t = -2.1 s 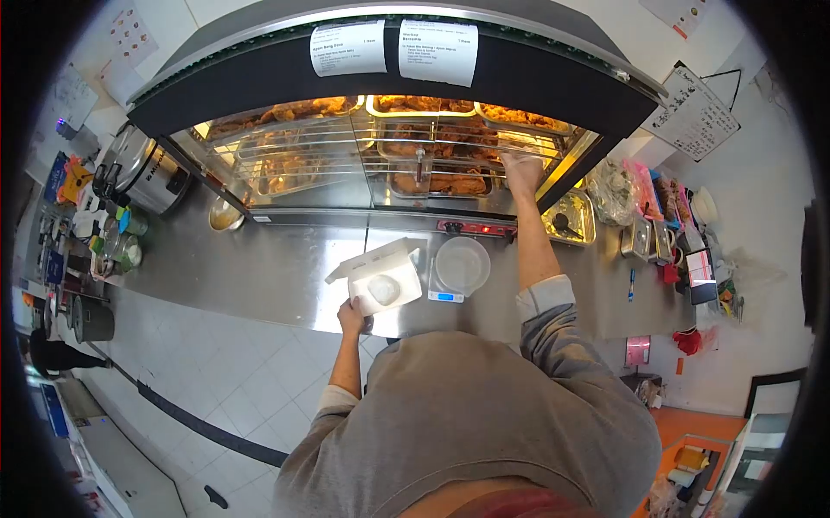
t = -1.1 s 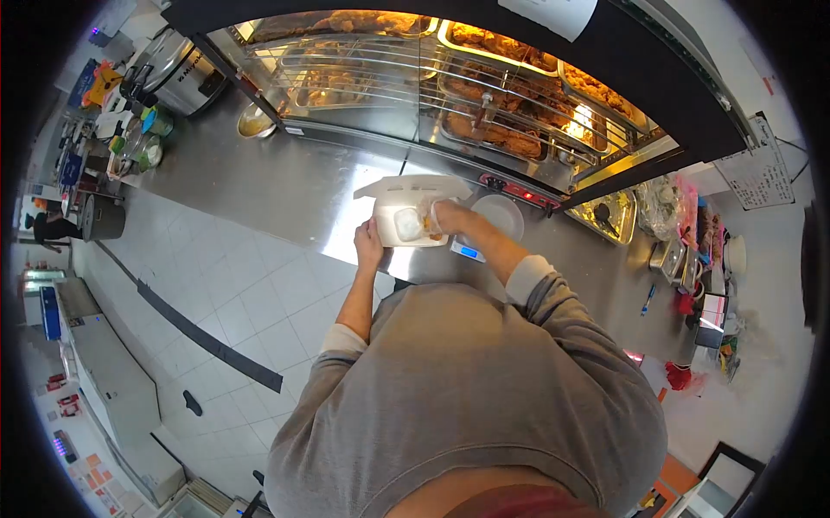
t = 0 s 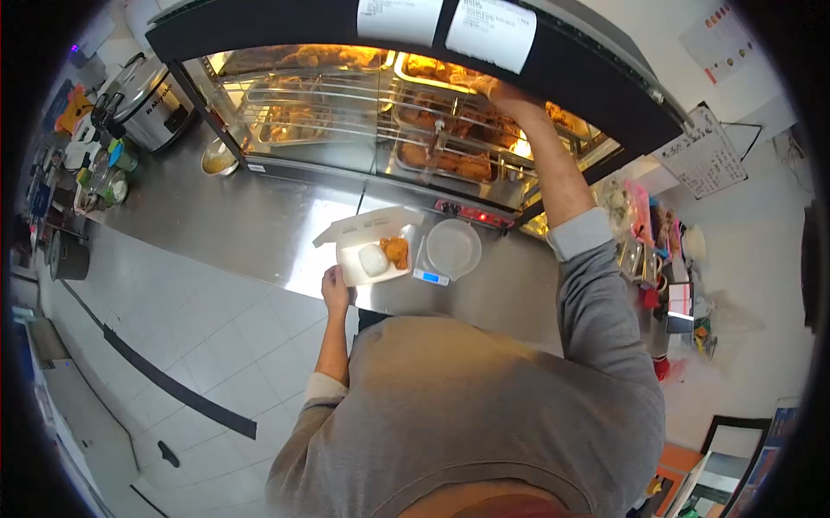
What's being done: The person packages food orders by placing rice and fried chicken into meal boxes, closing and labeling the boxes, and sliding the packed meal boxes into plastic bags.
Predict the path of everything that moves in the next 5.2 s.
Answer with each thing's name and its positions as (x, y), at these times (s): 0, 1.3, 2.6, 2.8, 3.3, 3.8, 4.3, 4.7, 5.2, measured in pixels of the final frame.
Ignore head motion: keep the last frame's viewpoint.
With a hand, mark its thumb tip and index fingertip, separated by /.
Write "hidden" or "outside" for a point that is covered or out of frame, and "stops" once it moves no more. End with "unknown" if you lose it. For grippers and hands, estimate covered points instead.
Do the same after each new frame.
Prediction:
small fried chicken piece: hidden (458, 102) (350, 262) (350, 264) (350, 264) hidden hidden hidden hidden
sliding glass warmer door: (340, 123) (340, 123) (340, 123) (340, 123) (363, 130) (385, 136) (493, 163) (587, 166) hidden
left hand: (338, 266)/(337, 266) (334, 269)/(335, 269) (318, 285)/(322, 284) (336, 279)/(349, 283) (452, 226)/(455, 236) (462, 159)/(436, 150) (537, 199)/(519, 180) (599, 217)/(569, 202) (560, 448)/(552, 440)
right hand: (480, 76)/(502, 52) (487, 83)/(496, 66) (367, 258)/(367, 252) (410, 239)/(405, 228) (455, 256)/(450, 250) (491, 273)/(496, 266) (474, 409)/(472, 411) (439, 452)/(434, 452) (529, 492)/(521, 491)

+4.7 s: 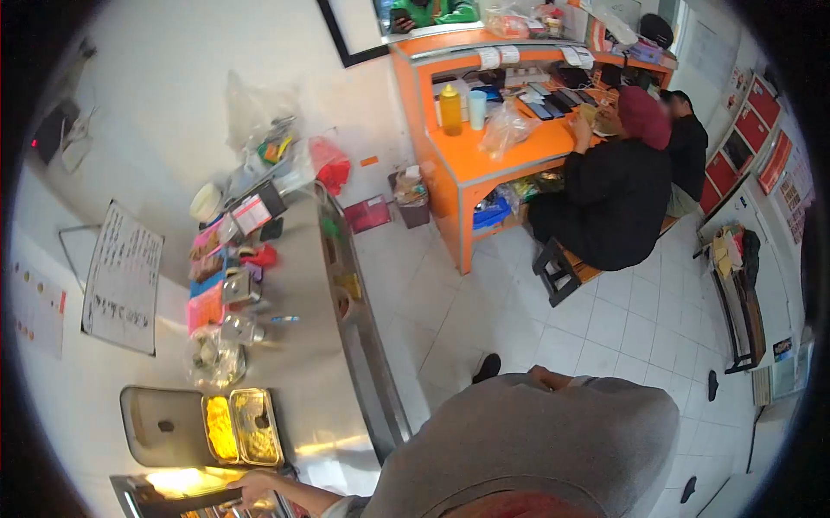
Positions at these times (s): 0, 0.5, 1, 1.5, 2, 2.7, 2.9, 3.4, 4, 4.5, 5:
bagged red and white meal box: hidden hidden (532, 26) (532, 26) (532, 26) (532, 26) (532, 28) (528, 29) outside (444, 16) (446, 20)
left hand: (224, 486)/(236, 507) (454, 284)/(451, 291) (422, 166)/(421, 178) (439, 154)/(438, 168) (442, 149)/(442, 165) (441, 152)/(441, 167) (443, 146)/(443, 162) (442, 149)/(442, 166) (442, 151)/(442, 167) (437, 154)/(431, 162) (499, 296)/(509, 308)
right hand: (525, 379)/(529, 378) (523, 274)/(526, 280) (538, 72)/(537, 70) (511, 52)/(511, 44) (500, 5)/(500, 4) (497, 11)/(498, 5) (522, 14)/(521, 15) (520, 25)/(522, 20) outside outside (448, 0)/outside

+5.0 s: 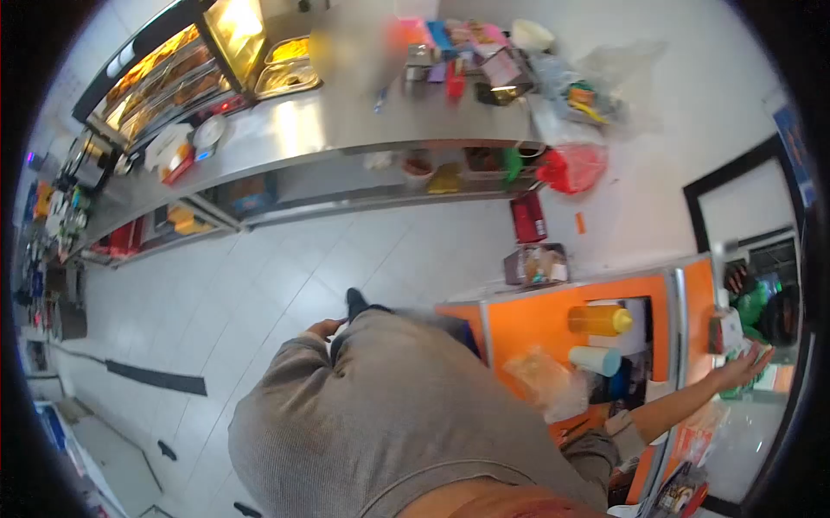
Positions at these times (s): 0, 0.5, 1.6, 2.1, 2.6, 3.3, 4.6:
white and red cardboard meal box: (174, 155) (174, 155) (175, 160) (175, 160) (174, 167) (224, 140) (419, 110)
large fried chicken piece: hidden (183, 152) (183, 152) (183, 152) (181, 157) (235, 128) (437, 111)
small fried chicken piece: hidden (167, 172) (167, 172) (167, 172) (167, 179) (209, 151) (401, 113)
printed order receipt: hidden hidden (112, 65) (111, 66) (116, 76) (358, 148) (431, 133)
left hand: (350, 317)/(341, 326) (261, 248)/(267, 258) (160, 173)/(168, 178) (163, 172)/(170, 173) (160, 180)/(165, 185) (204, 152)/(206, 147) (370, 114)/(368, 120)
right hand: (756, 339)/(765, 345) (353, 215)/(362, 210) (131, 49)/(136, 38) (115, 72)/(117, 65) (121, 79)/(122, 66) (367, 152)/(366, 146) (581, 91)/(580, 92)

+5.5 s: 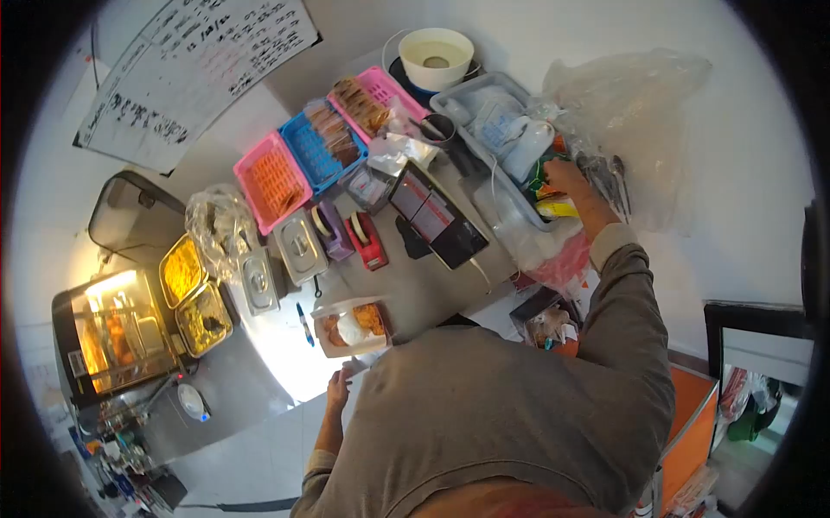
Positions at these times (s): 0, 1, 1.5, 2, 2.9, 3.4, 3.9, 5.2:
colorful sauce sachets: hidden (568, 166) (341, 345) (318, 347) hidden hidden hidden hidden
left hand: (343, 370)/(347, 371) (343, 387)/(344, 384) (316, 376)/(319, 372) (290, 328)/(287, 317) (309, 335)/(317, 330) (323, 339)/(323, 326) (336, 356)/(343, 329) (350, 351)/(342, 327)
right hand: (550, 177)/(550, 174) (573, 161)/(572, 154) (351, 337)/(350, 328) (340, 314)/(336, 294) (368, 306)/(373, 302) (375, 316)/(377, 307) (376, 337)/(360, 328) (362, 323)/(367, 327)

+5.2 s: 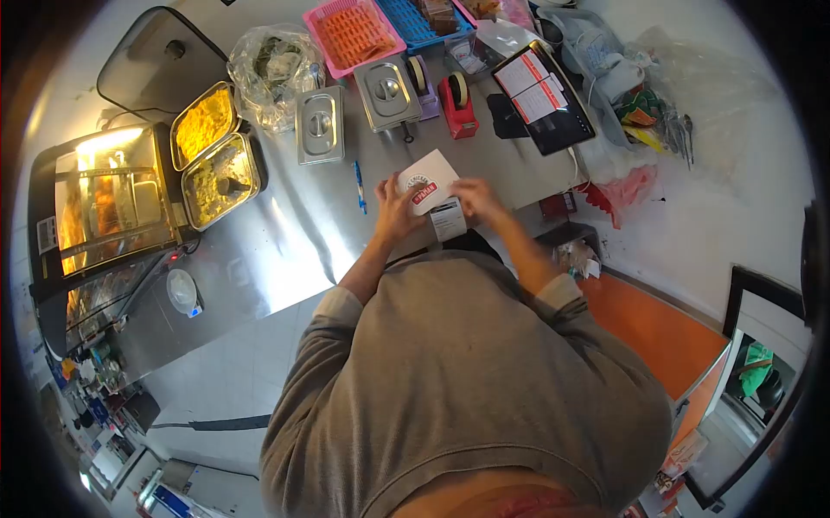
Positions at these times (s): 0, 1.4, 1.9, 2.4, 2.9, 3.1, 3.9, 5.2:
white and red cardboard meal box: (427, 183) (410, 189) (410, 189) (415, 204) (417, 203) (420, 202) (422, 200) (428, 197)
printed order receipt: (447, 220) (468, 196) (445, 196) (422, 196) (422, 196) (424, 197) (422, 199) (429, 198)
blue pen: (361, 188) (361, 188) (360, 187) (446, 189) (451, 212) (477, 184) (453, 159) (453, 159)
left hand: (421, 219)/(423, 187) (462, 215)/(460, 188) (417, 232)/(411, 213) (422, 223)/(409, 195) (422, 225)/(408, 194) (423, 225)/(410, 195) (419, 227)/(410, 194) (426, 229)/(416, 199)
right hand: (451, 185)/(451, 192) (476, 179)/(479, 179) (347, 193)/(348, 192) (433, 180)/(426, 186) (441, 200)/(442, 205) (467, 181)/(467, 177) (472, 141)/(475, 140) (476, 135)/(481, 134)

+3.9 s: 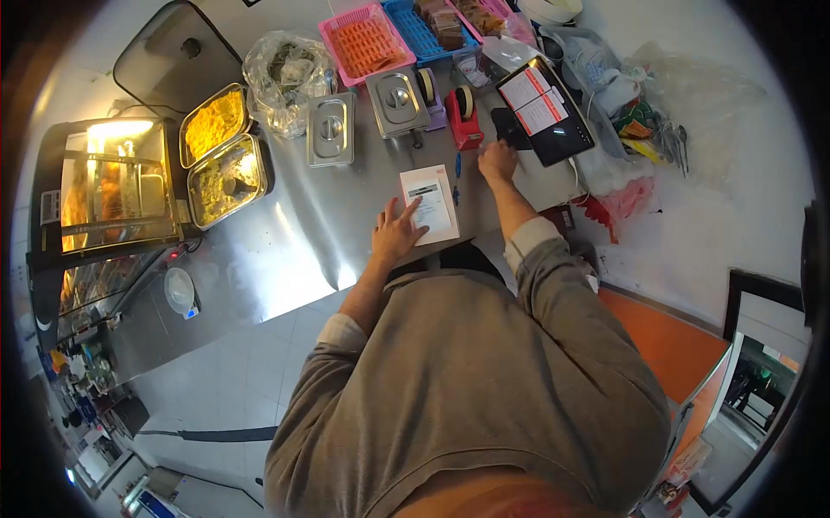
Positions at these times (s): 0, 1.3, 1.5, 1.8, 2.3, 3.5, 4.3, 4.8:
white and red cardboard meal box: (429, 205) (434, 203) (435, 204) (435, 204) (413, 204) (405, 206) stops
printed order receipt: (427, 207) (434, 205) (435, 207) (435, 207) (409, 205) (401, 207) stops
strip of clear tape: hidden (480, 146) (459, 188) (459, 232) hidden hidden hidden hidden
small crumpled wrapper: hidden hidden hidden hidden hidden (495, 279) (382, 434) (380, 433)
left hand: (424, 232)/(417, 200) (432, 235)/(422, 205) (432, 234)/(422, 204) (432, 234)/(423, 204) (414, 238)/(403, 185) (503, 246)/(502, 240) (406, 299)/(398, 290) (386, 382)/(388, 369)
right hand: (476, 151)/(479, 151) (481, 145)/(485, 145) (461, 186)/(465, 189) (459, 233)/(478, 228) (455, 193)/(457, 190) (499, 282)/(493, 283) (389, 435)/(382, 430) (382, 437)/(386, 433)

